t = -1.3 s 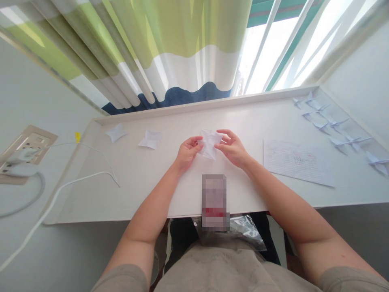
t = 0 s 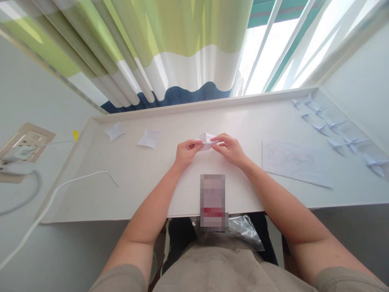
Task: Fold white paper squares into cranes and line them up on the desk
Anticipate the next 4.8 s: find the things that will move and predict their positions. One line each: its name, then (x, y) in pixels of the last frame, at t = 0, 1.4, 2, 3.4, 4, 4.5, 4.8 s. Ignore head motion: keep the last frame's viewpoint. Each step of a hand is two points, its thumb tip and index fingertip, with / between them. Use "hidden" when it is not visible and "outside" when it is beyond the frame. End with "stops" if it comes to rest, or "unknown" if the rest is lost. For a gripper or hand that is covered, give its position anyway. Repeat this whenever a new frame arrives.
creased white origami paper: (207, 141) (209, 149) (209, 143) stops
left hand: (207, 145)/(203, 143) (212, 151)/(206, 152) (209, 145)/(204, 144) (208, 151)/(207, 146) (210, 152)/(206, 143) (209, 148)/(206, 144) (207, 149)/(208, 144)
right hand: (210, 146)/(209, 143) (209, 147)/(214, 150) (214, 141)/(215, 142) stops

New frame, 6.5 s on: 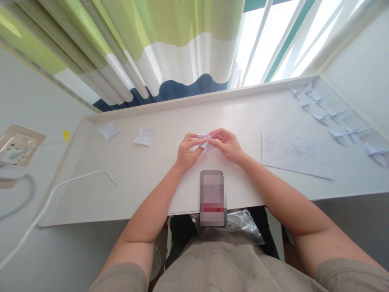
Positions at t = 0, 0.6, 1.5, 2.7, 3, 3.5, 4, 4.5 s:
left hand: (205, 145)/(207, 140) (206, 144)/(202, 136) (210, 145)/(201, 140) (205, 140)/(205, 143) (199, 134)/(202, 141) (206, 140)/(203, 140) (208, 141)/(206, 142) (209, 142)/(208, 144)
right hand: (208, 140)/(212, 141) (207, 142)/(211, 141) (205, 142)/(208, 140) (205, 144)/(208, 139) (206, 149)/(208, 142) (206, 145)/(210, 147) stops

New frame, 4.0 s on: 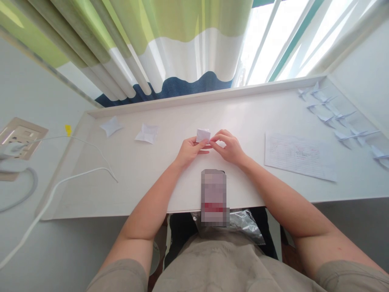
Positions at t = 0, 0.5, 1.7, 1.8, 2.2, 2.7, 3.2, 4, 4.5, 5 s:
creased white origami paper: (204, 136) (204, 136) (214, 145) (214, 145) (213, 145) (209, 137) (210, 134) (211, 135) (210, 141) (210, 143)
left hand: (211, 140)/(209, 141) (213, 141)/(211, 143) (218, 149)/(209, 157) (217, 148)/(208, 156) (216, 149)/(206, 157) (213, 143)/(207, 148) (212, 135)/(205, 139) (212, 136)/(203, 132) (213, 141)/(203, 138) (213, 140)/(207, 139)
right hand: (210, 142)/(210, 145) (209, 142)/(211, 146) (209, 137)/(212, 144) (210, 136)/(213, 143) (212, 135)/(216, 146) (211, 138)/(215, 146) (209, 128)/(214, 138) (212, 132)/(211, 129) (209, 139)/(208, 136) (210, 137)/(212, 137)

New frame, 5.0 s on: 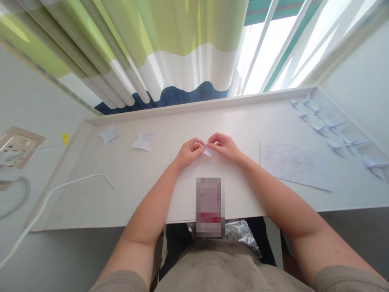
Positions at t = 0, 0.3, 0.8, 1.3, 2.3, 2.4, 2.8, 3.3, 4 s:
creased white origami paper: (207, 151) (206, 150) (208, 147) (206, 142) (210, 145) stops
left hand: (208, 149)/(203, 147) (205, 144)/(205, 148) (210, 149)/(206, 144) (207, 145)/(205, 145) (211, 150)/(206, 148) (211, 149)/(206, 148) (204, 145)/(206, 147) (206, 153)/(206, 155) (204, 150)/(205, 145)
right hand: (206, 146)/(208, 145) (208, 145)/(207, 147) (208, 145)/(207, 146) (205, 150)/(204, 149) (206, 144)/(208, 144) (207, 144)/(209, 147) (211, 142)/(205, 146) (208, 153)/(209, 155) (210, 150)/(206, 143)

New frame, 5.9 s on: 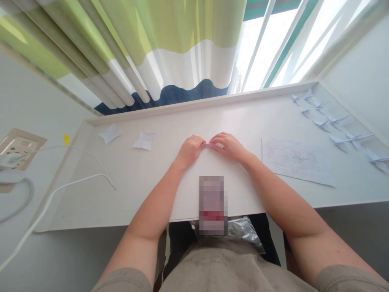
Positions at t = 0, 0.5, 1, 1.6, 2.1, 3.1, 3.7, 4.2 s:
left hand: (204, 144)/(206, 147) (212, 144)/(208, 145) (211, 143)/(207, 150) (211, 150)/(207, 156) (211, 152)/(209, 158) (214, 149)/(210, 157) stops
right hand: (210, 146)/(207, 148) (205, 142)/(207, 140) (205, 140)/(207, 143) (204, 147)/(208, 150) (207, 146)/(211, 149) (209, 143)/(211, 147) (210, 141)/(211, 146) (207, 144)/(212, 149)

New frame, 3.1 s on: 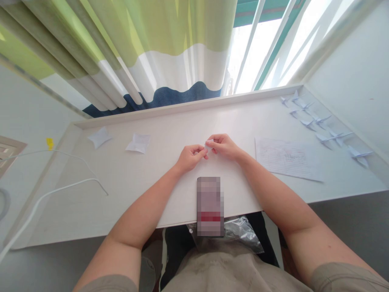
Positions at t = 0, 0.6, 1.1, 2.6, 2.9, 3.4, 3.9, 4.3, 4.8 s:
left hand: (210, 150)/(206, 158) (210, 150)/(207, 157) (211, 150)/(207, 158) (204, 151)/(208, 147) (207, 152)/(206, 152) (204, 153)/(205, 149) (204, 153)/(205, 148) (205, 154)/(206, 156) (205, 155)/(210, 156)
right hand: (205, 144)/(207, 148) (205, 141)/(207, 146) (203, 145)/(208, 149) (205, 147)/(205, 148) (209, 148)/(208, 150) (213, 150)/(205, 147) (208, 151)/(205, 148) (209, 149)/(213, 153) (208, 146)/(210, 148)

